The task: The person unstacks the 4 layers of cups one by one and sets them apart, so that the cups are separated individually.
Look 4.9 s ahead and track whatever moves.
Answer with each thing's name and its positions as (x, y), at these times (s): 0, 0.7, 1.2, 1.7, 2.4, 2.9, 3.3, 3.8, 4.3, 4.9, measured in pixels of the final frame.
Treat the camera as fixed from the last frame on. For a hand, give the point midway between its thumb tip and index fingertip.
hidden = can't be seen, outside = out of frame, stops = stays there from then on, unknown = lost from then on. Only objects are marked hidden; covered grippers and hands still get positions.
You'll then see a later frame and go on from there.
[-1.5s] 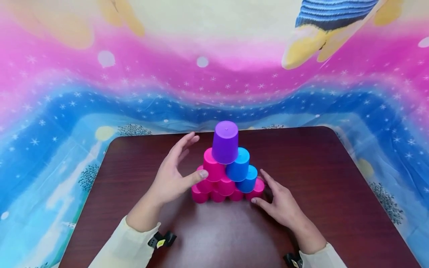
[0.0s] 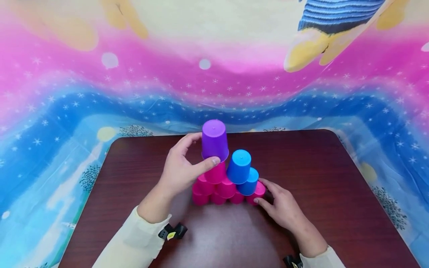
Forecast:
purple plastic cup: (214, 140) (180, 137) (161, 146) (151, 155) (163, 167) (165, 170) stops
left hand: (214, 147) (181, 143) (162, 152) (153, 161) (163, 172) (165, 175) (165, 173) (170, 162) (189, 162) (209, 167)

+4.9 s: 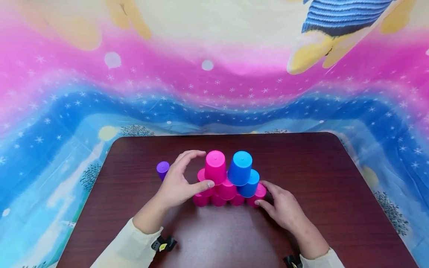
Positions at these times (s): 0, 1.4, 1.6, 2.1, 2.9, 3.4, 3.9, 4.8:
pink plastic cup: (215, 167) (204, 163) (196, 161) (171, 157) (145, 160) (142, 164) (146, 169) (148, 173)
left hand: (211, 168) (204, 164) (196, 162) (170, 158) (146, 161) (142, 165) (145, 172) (148, 175)

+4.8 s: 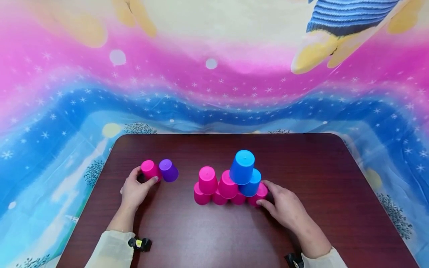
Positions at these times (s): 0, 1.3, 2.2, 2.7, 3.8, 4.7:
blue plastic cup: (242, 167) (242, 167) (242, 167) (241, 167) (214, 154) (151, 151)
left hand: (151, 172) (174, 154) (230, 156) (243, 163) (215, 153) (149, 149)

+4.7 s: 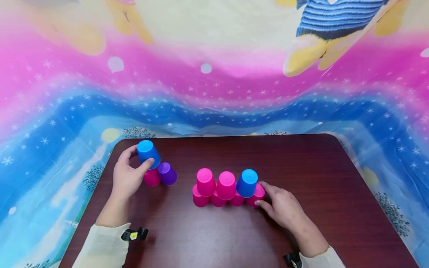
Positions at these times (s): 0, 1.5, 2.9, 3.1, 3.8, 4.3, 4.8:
blue plastic cup: (149, 154) (129, 169) (133, 177) stops
left hand: (147, 152) (127, 168) (118, 158) (125, 151) (181, 154) (207, 175) (211, 181)

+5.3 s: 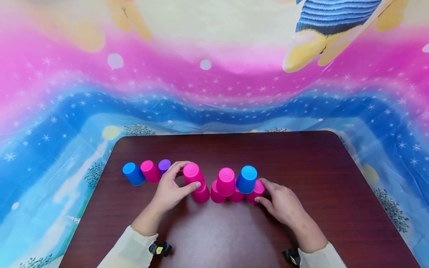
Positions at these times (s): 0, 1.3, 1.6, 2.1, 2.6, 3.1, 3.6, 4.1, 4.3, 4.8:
pink plastic cup: (194, 177) (166, 187) (164, 187) (163, 187) (162, 188) (163, 192) stops
left hand: (198, 174) (168, 184) (166, 184) (166, 185) (164, 181) (168, 176) (192, 176) (215, 179) (222, 179) (230, 180)

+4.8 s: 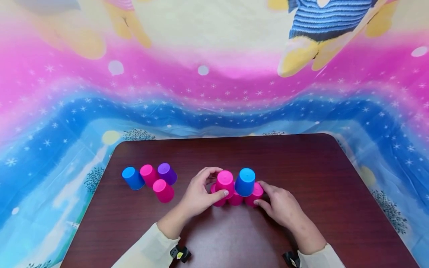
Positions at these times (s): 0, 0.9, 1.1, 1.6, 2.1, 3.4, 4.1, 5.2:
pink plastic cup: (225, 184) (202, 180) (192, 177) (172, 173) (157, 175) (137, 187) (145, 192) (146, 192)
left hand: (228, 182) (203, 178) (192, 175) (170, 171) (155, 172) (135, 184) (143, 189) (138, 184)

